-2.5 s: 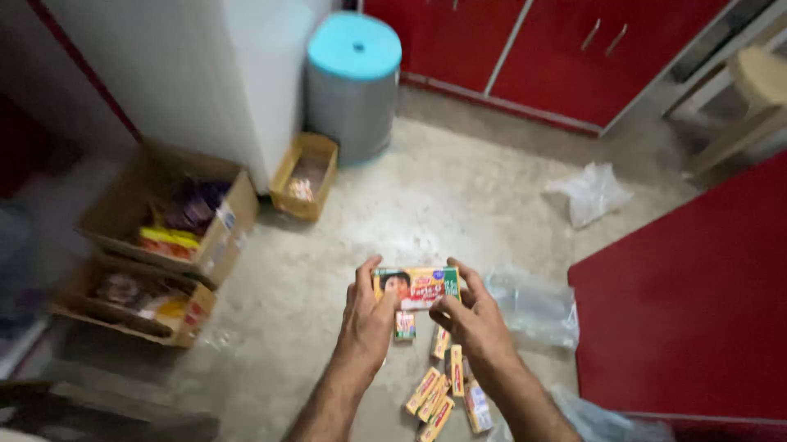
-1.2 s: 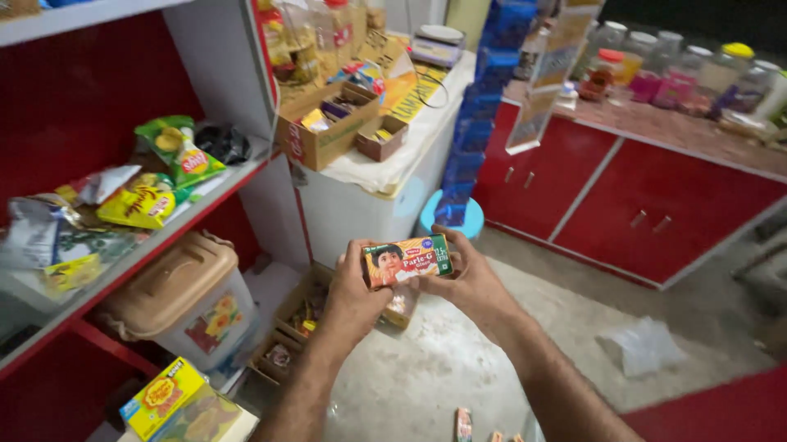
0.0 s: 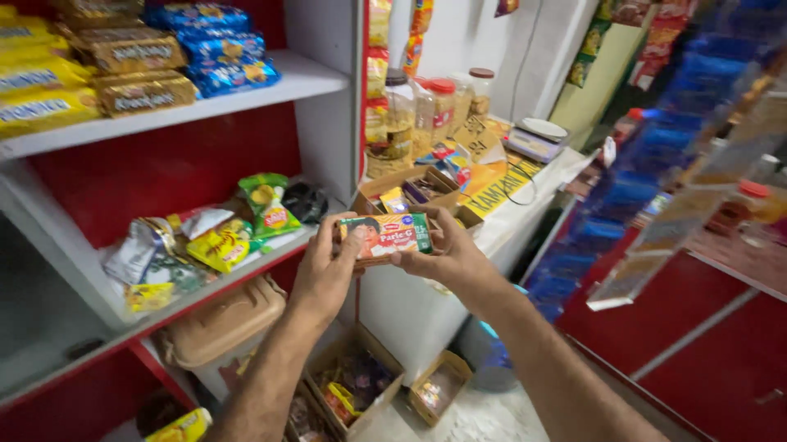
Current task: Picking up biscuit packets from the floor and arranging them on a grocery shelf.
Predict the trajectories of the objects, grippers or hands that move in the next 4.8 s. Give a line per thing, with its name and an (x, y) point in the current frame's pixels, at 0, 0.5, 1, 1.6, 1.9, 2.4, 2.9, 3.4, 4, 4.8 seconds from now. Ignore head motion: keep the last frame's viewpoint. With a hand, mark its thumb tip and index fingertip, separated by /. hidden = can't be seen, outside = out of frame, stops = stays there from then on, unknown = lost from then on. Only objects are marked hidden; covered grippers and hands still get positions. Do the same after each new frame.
stack of Parle-G biscuit packets: (385, 237) (322, 160) (314, 104) (314, 88) (308, 74) (309, 52) (314, 59) (313, 65) (311, 60) (309, 58)
left hand: (359, 230)/(355, 220) (302, 157)/(293, 154) (298, 101)/(283, 102) (301, 86)/(282, 85) (294, 69)/(275, 67) (295, 46)/(268, 42) (299, 54)/(273, 45) (304, 69)/(291, 44) (296, 75)/(296, 57) (297, 74)/(296, 54)
right hand: (396, 259)/(407, 212) (339, 168)/(347, 143) (334, 109)/(329, 85) (328, 93)/(328, 74) (322, 77)/(321, 58) (322, 53)/(322, 37) (325, 64)/(325, 33) (324, 78)/(316, 50) (320, 68)/(325, 46) (316, 79)/(319, 60)

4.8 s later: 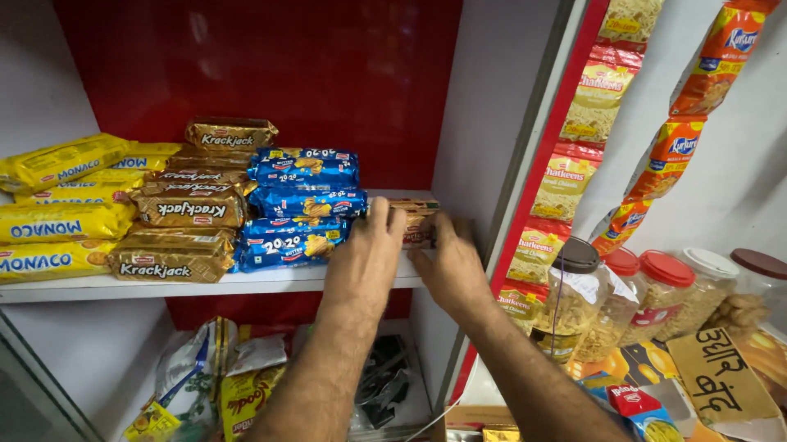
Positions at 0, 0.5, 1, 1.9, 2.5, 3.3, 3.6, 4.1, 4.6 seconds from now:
stack of Parle-G biscuit packets: (411, 222) (409, 216) (404, 207) (399, 195) (395, 186) (393, 183) (391, 183) (393, 180) (377, 177)
blue 20-20 biscuit packet: (290, 247) (290, 247) (290, 247) (290, 247) (293, 257) (292, 274) (292, 276) (283, 271) (243, 274)
left hand: (381, 244)/(387, 216) (393, 235)/(401, 214) (392, 227)/(397, 208) (389, 227)/(387, 191) (396, 225)/(384, 203) (398, 219)/(391, 204) (395, 222)/(393, 210) (392, 225)/(394, 210) (357, 246)/(370, 219)
right hand: (413, 253)/(430, 225) (410, 250)/(425, 220) (415, 240)/(427, 215) (412, 233)/(421, 206) (405, 224)/(408, 199) (405, 213)/(407, 195) (402, 213)/(406, 198) (400, 213)/(401, 199) (361, 236)/(378, 202)

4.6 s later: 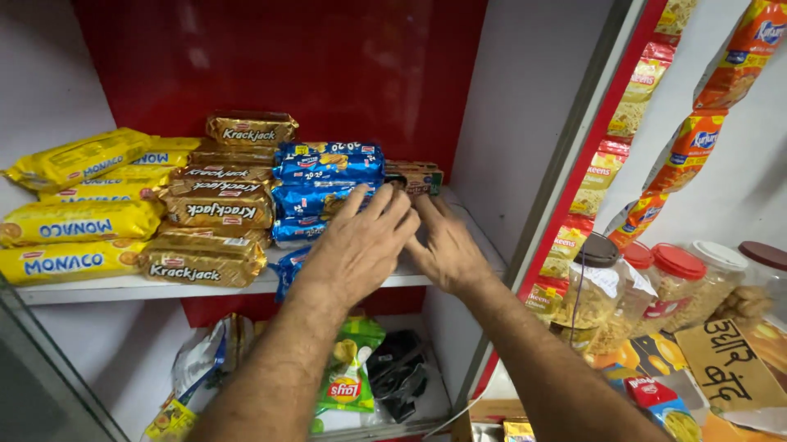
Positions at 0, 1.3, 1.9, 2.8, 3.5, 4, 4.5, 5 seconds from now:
blue 20-20 biscuit packet: (290, 269) (242, 250) (242, 250) (242, 250) (242, 250) hidden hidden hidden
left hand: (393, 240)/(405, 214) (360, 278)/(361, 211) (352, 300)/(352, 239) outside/(248, 438) outside unknown
right hand: (395, 232)/(409, 198) (361, 259)/(407, 211) (380, 309)/(412, 251) outside unknown

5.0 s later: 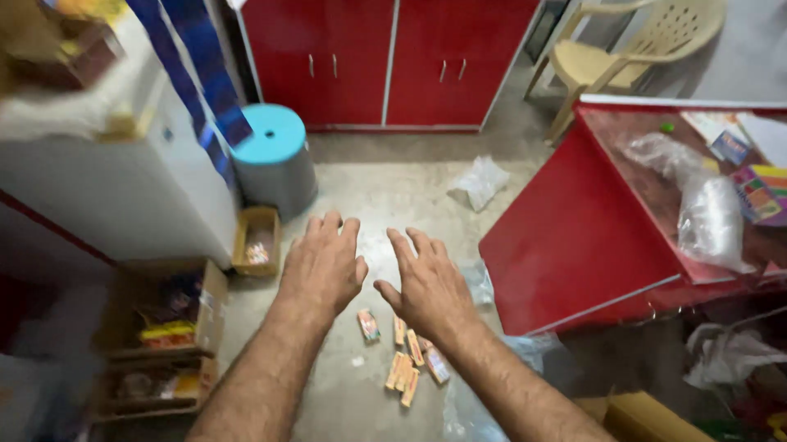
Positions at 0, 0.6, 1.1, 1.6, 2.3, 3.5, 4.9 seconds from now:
stack of Parle-G biscuit packets: (368, 325) hidden hidden (345, 306) (356, 317) (358, 323) (360, 316)
left hand: (359, 262)/(351, 233) (371, 321)/(368, 306) (358, 322)/(356, 308) (354, 322)/(350, 307) (352, 326)/(342, 306) (350, 318)/(337, 314) (348, 308)/(350, 310)
right hand: (379, 287)/(393, 229) (388, 329)/(392, 300) (369, 330)/(374, 305) (370, 328)/(371, 305) (365, 329)/(370, 314) (364, 330)/(371, 314) (366, 317)/(374, 296)

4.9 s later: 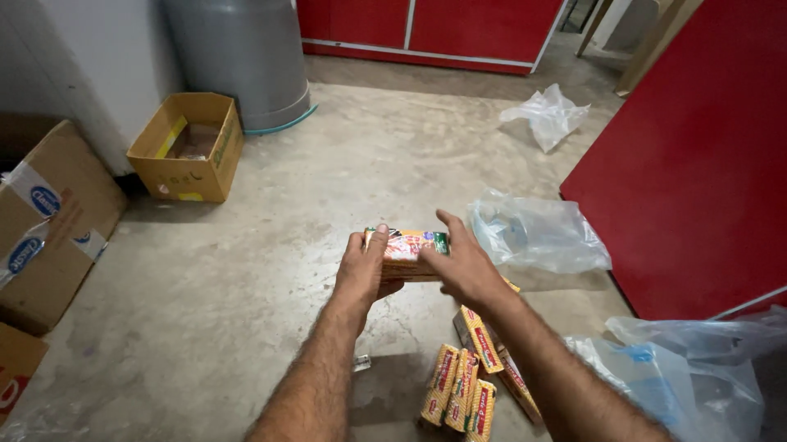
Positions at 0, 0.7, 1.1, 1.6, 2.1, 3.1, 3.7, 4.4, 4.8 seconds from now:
stack of Parle-G biscuit packets: (406, 252) (402, 243) (414, 227) (422, 201) (446, 70) hidden hidden hidden hidden
left hand: (381, 226)/(384, 240) (376, 228)/(375, 232) (385, 205)/(388, 226) (398, 176)/(395, 193) (435, 31)/(387, 62) unknown
right hand: (423, 250)/(441, 213) (416, 238)/(430, 227) (434, 217)/(441, 216) (447, 185)/(450, 190) (487, 31)/(485, 69) unknown

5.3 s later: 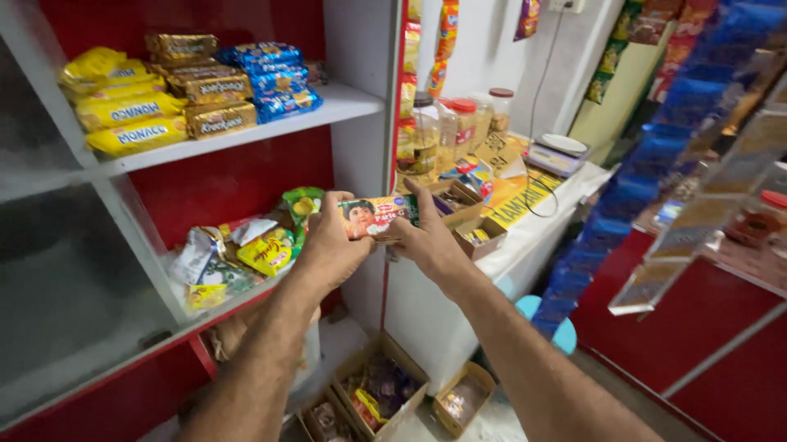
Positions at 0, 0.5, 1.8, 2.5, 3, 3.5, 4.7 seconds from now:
stack of Parle-G biscuit packets: (379, 217) (357, 152) (361, 91) (356, 77) (354, 88) (352, 93) (339, 86)
left hand: (370, 243)/(345, 197) (351, 178)/(331, 136) (346, 96)/(328, 79) (346, 79)/(326, 67) (346, 88)/(327, 71) (342, 100)/(336, 84) (338, 105)/(333, 83)
right hand: (391, 224)/(405, 182) (365, 156)/(383, 124) (370, 96)/(373, 76) (365, 79)/(364, 63) (361, 94)/(357, 74) (358, 104)/(354, 81) (347, 103)/(348, 88)

